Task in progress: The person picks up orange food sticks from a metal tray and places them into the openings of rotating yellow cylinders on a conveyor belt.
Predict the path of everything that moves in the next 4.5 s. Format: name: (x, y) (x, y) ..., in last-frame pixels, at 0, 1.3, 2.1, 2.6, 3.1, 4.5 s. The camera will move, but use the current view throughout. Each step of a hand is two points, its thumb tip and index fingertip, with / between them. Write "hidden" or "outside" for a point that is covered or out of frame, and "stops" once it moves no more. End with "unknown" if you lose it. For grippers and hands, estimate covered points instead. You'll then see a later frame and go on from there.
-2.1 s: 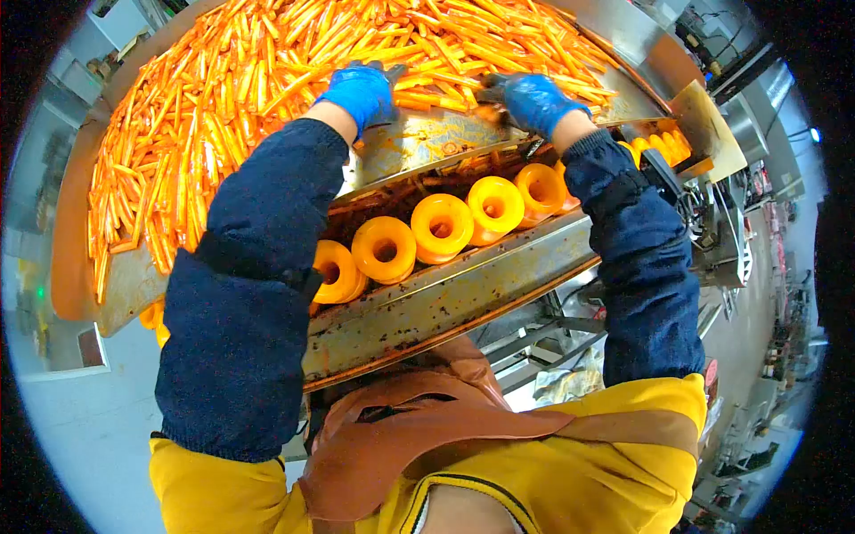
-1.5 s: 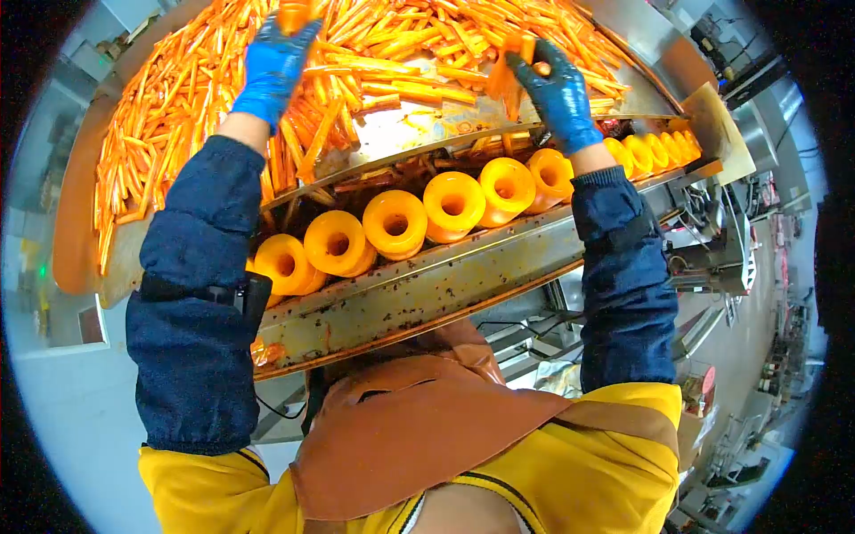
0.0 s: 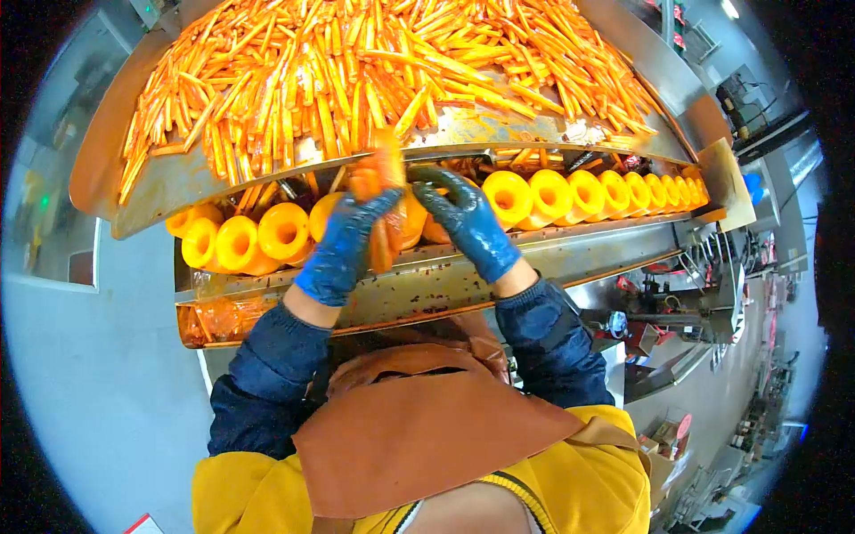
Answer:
bunch of orange food sticks: (382, 198) (491, 192) (436, 146) (362, 145) (341, 173) hidden
bunch of orange food sticks: hidden (537, 171) (553, 168) (525, 189) (452, 181) (405, 214)
left hand: (394, 194)/(394, 189) (475, 203)/(479, 166) (456, 157)/(455, 137) (393, 143)/(398, 124) (377, 170)/(372, 141) (285, 131)/(282, 113)
right hand: (418, 195)/(419, 177) (515, 181)/(522, 192) (532, 171)/(535, 166) (512, 190)/(518, 172) (445, 195)/(464, 171) (434, 202)/(424, 186)

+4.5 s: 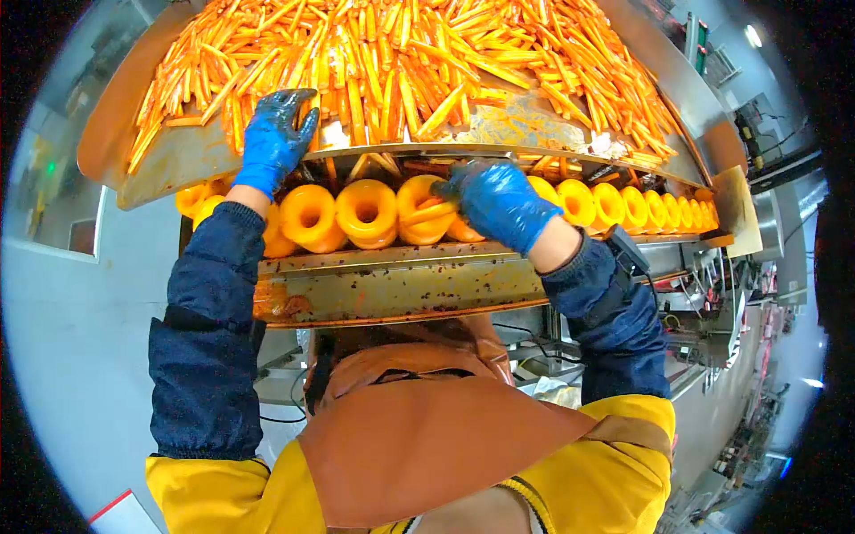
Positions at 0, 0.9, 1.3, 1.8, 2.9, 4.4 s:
bunch of orange food sticks: (430, 210) (390, 212) hidden hidden hidden hidden
bunch of orange food sticks: hidden hidden (473, 103) (461, 88) (479, 172) hidden
right hand: (461, 200)/(452, 182) (403, 219)/(417, 198) (458, 96)/(476, 93) (444, 89)/(456, 95) (438, 163)/(444, 148) (432, 183)/(434, 176)

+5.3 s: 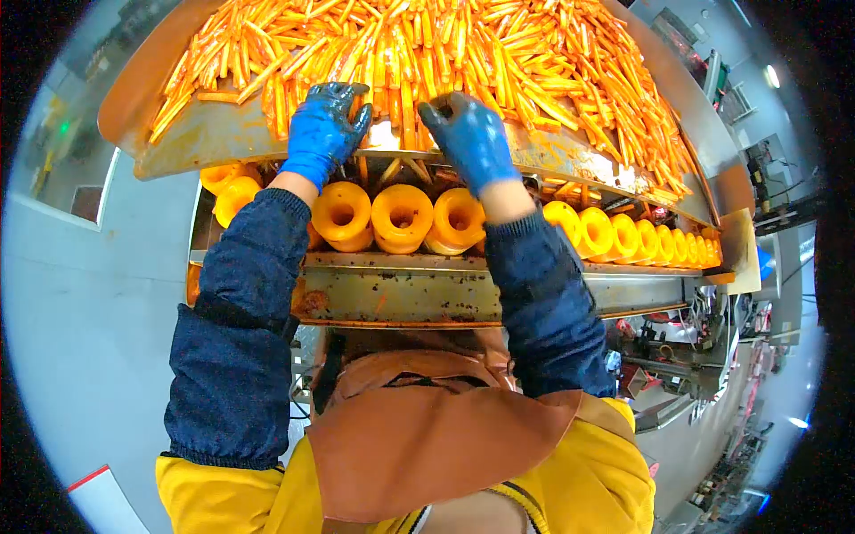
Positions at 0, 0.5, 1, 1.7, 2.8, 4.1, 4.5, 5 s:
bunch of orange food sticks: hidden (497, 115) (392, 187) hidden hidden hidden hidden hidden
bunch of orange food sticks: hidden hidden hidden hidden hidden (481, 149) (443, 164) (402, 169)
right hand: (422, 109)/(443, 110) (486, 96)/(499, 121) (359, 202)/(368, 202) (395, 112)/(416, 101) (522, 115)/(523, 103) (460, 160)/(464, 144) (427, 164)/(425, 144) (394, 143)/(390, 130)

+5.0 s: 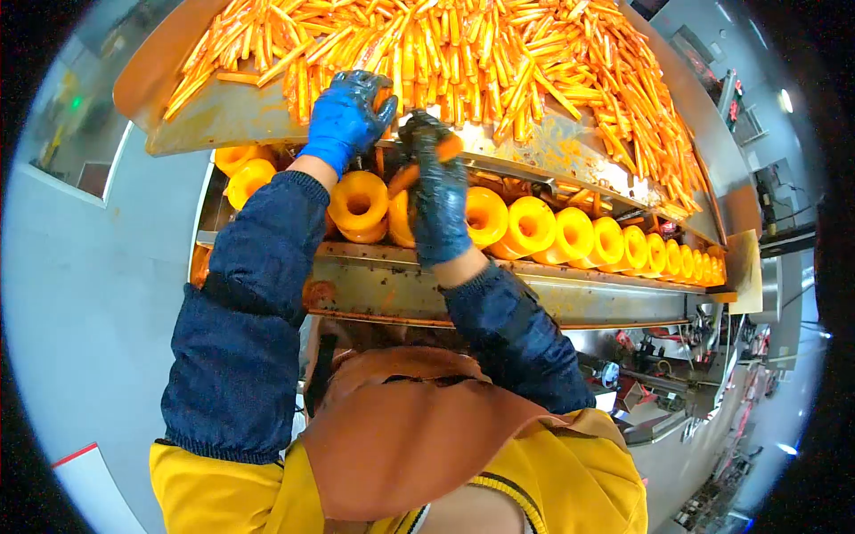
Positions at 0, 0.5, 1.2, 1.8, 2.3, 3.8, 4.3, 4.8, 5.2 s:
bunch of orange food sticks: hidden hidden (517, 66) (474, 182) (503, 206) (568, 212) hidden hidden hidden
orange food stick: hidden hidden hidden hidden hidden (493, 135) (472, 139) hidden hidden
right hand: (422, 135)/(417, 122) (582, 148)/(600, 130) (524, 82)/(532, 67) (498, 192)/(484, 166) (528, 218)/(505, 185) (561, 194)/(555, 193) (500, 143)/(490, 130) (508, 189)/(515, 178) (557, 140)/(560, 132)

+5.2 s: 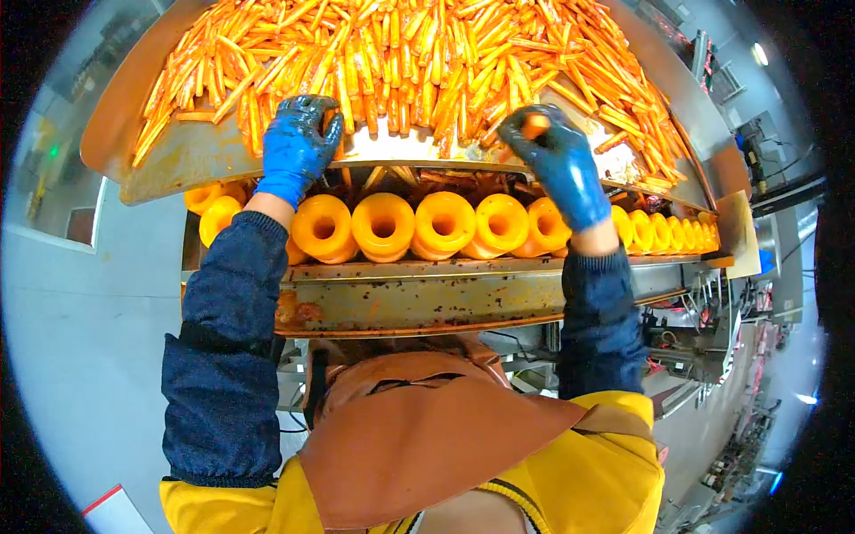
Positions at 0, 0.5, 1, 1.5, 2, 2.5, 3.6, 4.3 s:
bunch of orange food sticks: hidden hidden (497, 91) (520, 167) hidden hidden hidden hidden
bunch of orange food sticks: hidden hidden hidden hidden hidden (527, 125) (446, 191) hidden
right hand: (508, 135)/(512, 125) (535, 70)/(541, 74) (486, 94)/(509, 90) (517, 148)/(519, 138) (482, 172)/(485, 166) (523, 96)/(524, 97) (466, 145)/(478, 123) (521, 105)/(543, 100)

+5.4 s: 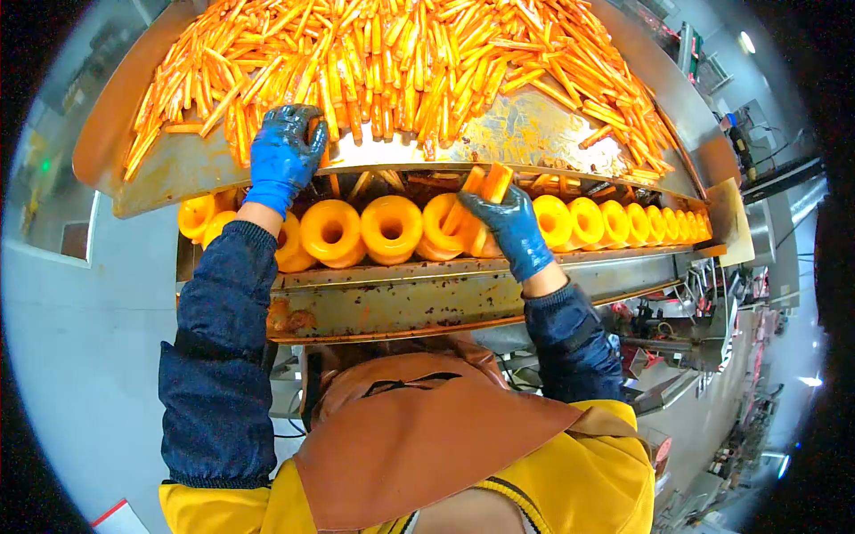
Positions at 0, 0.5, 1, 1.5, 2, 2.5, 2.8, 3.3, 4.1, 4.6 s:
bunch of orange food sticks: (478, 200) (465, 210) (539, 199) hidden hidden hidden hidden hidden hidden hidden
bunch of orange food sticks: hidden hidden hidden hidden (486, 100) (491, 196) (520, 196) (417, 222) hidden hidden
bunch of orange food sticks: hidden hidden hidden hidden hidden hidden hidden hidden (448, 132) (540, 118)
right hand: (472, 189)/(476, 183) (449, 202)/(457, 182) (513, 202)/(514, 196) (505, 86)/(492, 66) (488, 111)/(493, 96) (478, 197)/(490, 188) (489, 192)/(494, 175) (420, 206)/(427, 196) (467, 140)/(453, 119) (515, 136)/(520, 121)

